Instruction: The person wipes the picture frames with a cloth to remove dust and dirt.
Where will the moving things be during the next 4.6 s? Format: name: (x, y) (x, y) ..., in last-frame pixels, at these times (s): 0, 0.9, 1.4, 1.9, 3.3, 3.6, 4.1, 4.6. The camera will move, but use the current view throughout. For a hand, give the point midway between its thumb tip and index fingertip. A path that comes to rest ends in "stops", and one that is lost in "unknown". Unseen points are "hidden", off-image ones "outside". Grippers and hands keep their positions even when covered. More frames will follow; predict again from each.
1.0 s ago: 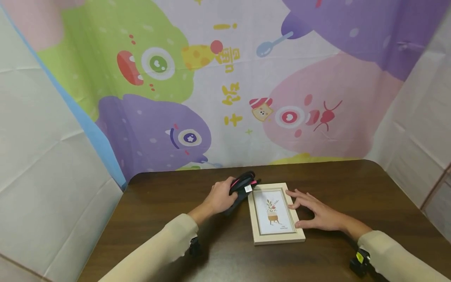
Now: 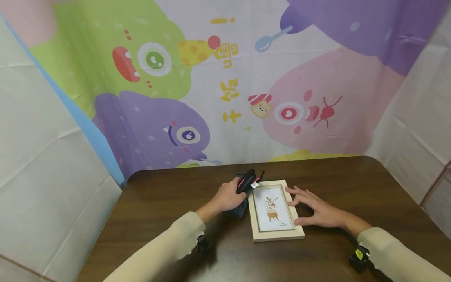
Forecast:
dark gray and pink cleaning cloth: (242, 192) (248, 223) (249, 228) (247, 214) (246, 204) (248, 215) (250, 232) (250, 234)
left hand: (241, 185) (245, 219) (247, 222) (245, 204) (244, 196) (245, 208) (247, 229) (249, 227)

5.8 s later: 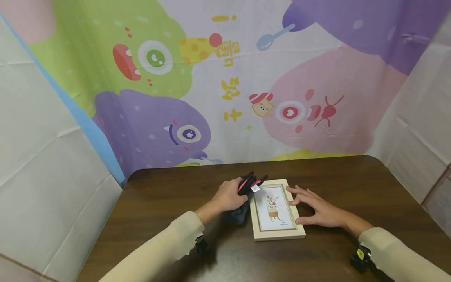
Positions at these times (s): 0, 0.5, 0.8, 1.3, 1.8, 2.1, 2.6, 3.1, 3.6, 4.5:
dark gray and pink cleaning cloth: (245, 195) (253, 175) (264, 182) (275, 182) (278, 183) (274, 183) (265, 182) (267, 191) (274, 212) (275, 216)
left hand: (243, 186) (247, 174) (258, 179) (269, 176) (272, 178) (268, 179) (258, 179) (260, 189) (264, 209) (265, 209)

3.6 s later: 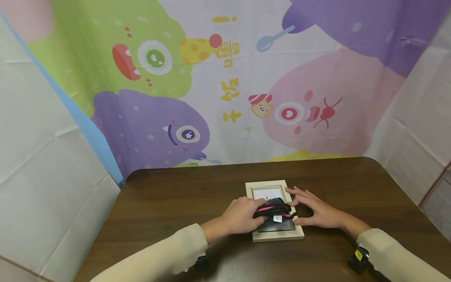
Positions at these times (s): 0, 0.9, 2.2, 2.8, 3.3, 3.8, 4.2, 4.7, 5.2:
dark gray and pink cleaning cloth: (273, 213) (274, 217) (291, 257) (288, 259) (288, 260) (284, 262) stops
left hand: (263, 210) (263, 209) (282, 259) (284, 276) (285, 279) (285, 261) (271, 222) (253, 201) (253, 206)

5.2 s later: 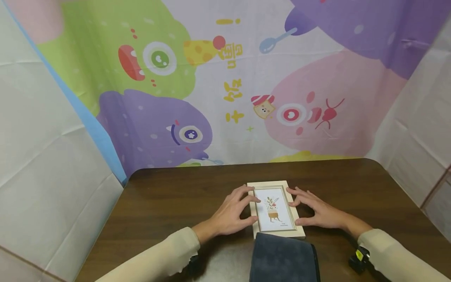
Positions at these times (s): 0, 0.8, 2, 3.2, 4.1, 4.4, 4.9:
right hand: (289, 213) (289, 213) (288, 212) (285, 210) (271, 231) (270, 252) (270, 273)

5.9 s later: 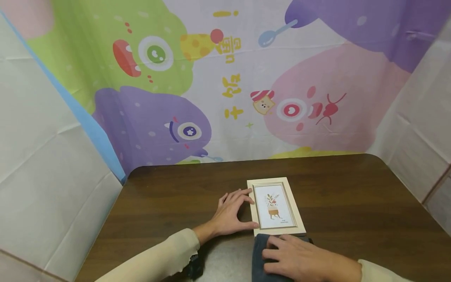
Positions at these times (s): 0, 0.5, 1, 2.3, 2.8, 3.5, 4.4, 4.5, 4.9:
dark gray and pink cleaning cloth: (275, 262) (275, 261) (271, 258) (292, 198) (294, 182) (287, 190) (292, 208) (295, 212) (300, 226)
right hand: (263, 271) (266, 269) (270, 263) (285, 192) (288, 179) (282, 187) (289, 209) (292, 214) (297, 226)

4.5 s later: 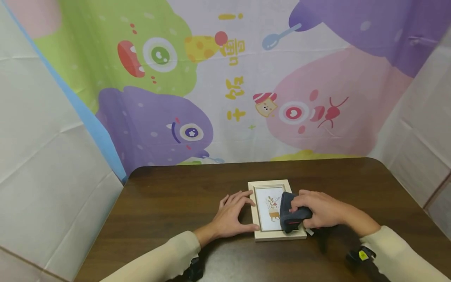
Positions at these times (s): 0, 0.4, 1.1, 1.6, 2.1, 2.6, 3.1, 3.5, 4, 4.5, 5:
dark gray and pink cleaning cloth: (296, 215) (301, 228) (291, 205) (286, 191) (290, 195) (299, 219) (298, 222) (292, 205) (289, 193) (294, 188) (303, 182)
right hand: (293, 216) (298, 229) (287, 204) (281, 189) (284, 196) (297, 220) (295, 221) (287, 204) (282, 192) (287, 186) (294, 172)

